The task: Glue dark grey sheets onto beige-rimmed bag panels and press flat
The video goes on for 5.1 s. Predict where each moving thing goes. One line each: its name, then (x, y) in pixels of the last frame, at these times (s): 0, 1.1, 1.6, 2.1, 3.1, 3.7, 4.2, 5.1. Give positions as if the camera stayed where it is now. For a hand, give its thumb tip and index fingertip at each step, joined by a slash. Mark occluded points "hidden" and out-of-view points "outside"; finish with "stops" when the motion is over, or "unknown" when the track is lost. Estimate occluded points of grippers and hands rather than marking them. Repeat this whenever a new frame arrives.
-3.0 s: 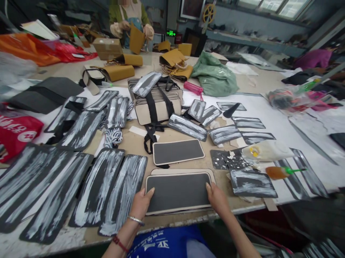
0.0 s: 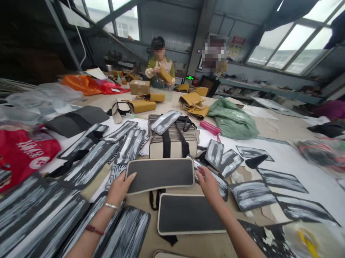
glue-coated dark grey sheet: (216, 181) (204, 178) (204, 177) (230, 202) (314, 166) (268, 188) (237, 225) outside
right hand: (200, 173)/(199, 171) (207, 167)/(206, 168) (225, 180)/(225, 183) (256, 213)/(255, 213) (327, 188)/(314, 188) (280, 197)/(276, 200) (243, 228)/(238, 226) (259, 250)/(244, 246)

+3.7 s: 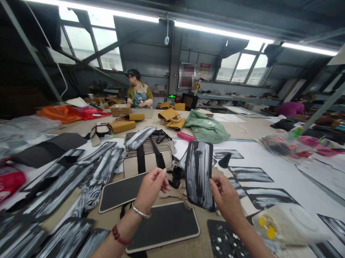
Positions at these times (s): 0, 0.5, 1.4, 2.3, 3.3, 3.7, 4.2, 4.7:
glue-coated dark grey sheet: (199, 174) (153, 200) (164, 241) outside outside outside outside outside
left hand: (167, 171)/(166, 179) (149, 164)/(141, 177) outside outside outside outside outside outside
right hand: (212, 181)/(212, 185) (177, 210)/(176, 211) (198, 230)/(193, 234) outside outside outside outside outside

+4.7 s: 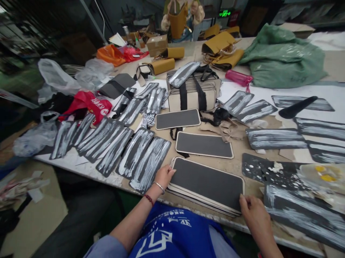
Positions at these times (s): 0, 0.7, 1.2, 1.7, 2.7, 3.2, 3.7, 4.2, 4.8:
glue-coated dark grey sheet: (207, 183) (204, 181) (205, 183) (206, 184) (200, 184) stops
left hand: (174, 170)/(171, 175) (175, 171)/(171, 176) (174, 171)/(171, 176) (174, 171)/(171, 176) (170, 173)/(167, 178) (170, 173)/(167, 178) (170, 173)/(167, 178) (170, 173)/(166, 178) (183, 173)/(182, 162)
right hand: (240, 196)/(243, 205) (244, 196)/(242, 203) (243, 196)/(244, 204) (240, 196)/(243, 205) (238, 193)/(238, 203) (237, 194)/(238, 203) (237, 194)/(238, 205) (234, 194)/(238, 204) (236, 193)/(235, 201)

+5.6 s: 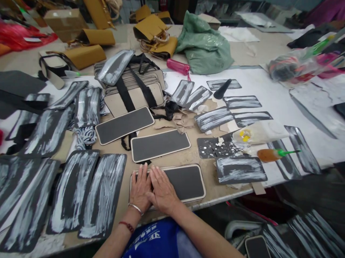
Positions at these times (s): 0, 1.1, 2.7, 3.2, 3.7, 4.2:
glue-coated dark grey sheet: (171, 184) (174, 181) hidden (125, 124) stops
beige bag panel: (171, 184) (172, 184) hidden (125, 124) stops
left hand: (152, 183)/(152, 169) (128, 201)/(130, 188) unknown
right hand: (147, 194)/(150, 171) (199, 189)/(202, 177) unknown

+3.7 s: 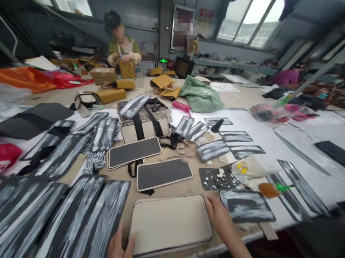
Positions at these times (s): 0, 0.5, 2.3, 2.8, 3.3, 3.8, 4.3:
glue-coated dark grey sheet: (246, 206) (246, 206) (199, 213) (171, 221) (172, 218) (174, 218) (169, 218)
left hand: (132, 233)/(124, 223) (140, 229)/(134, 221) (151, 230)/(149, 234) (131, 235)/(129, 241) (130, 233)/(131, 239) (128, 237)/(130, 241) (130, 237)/(130, 242)
right hand: (207, 200)/(204, 197) (206, 216)/(204, 212) unknown

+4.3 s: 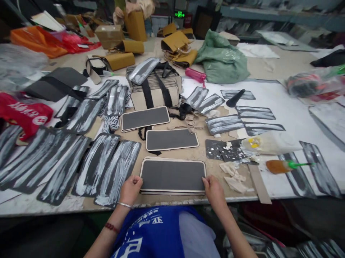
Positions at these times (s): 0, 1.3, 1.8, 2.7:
left hand: (141, 180)/(140, 183) (139, 180)/(140, 183) (138, 172)/(137, 166) (162, 173)/(160, 160)
right hand: (204, 177)/(206, 184) (202, 178)/(205, 184) (202, 178)/(205, 184) (158, 178)/(163, 161)

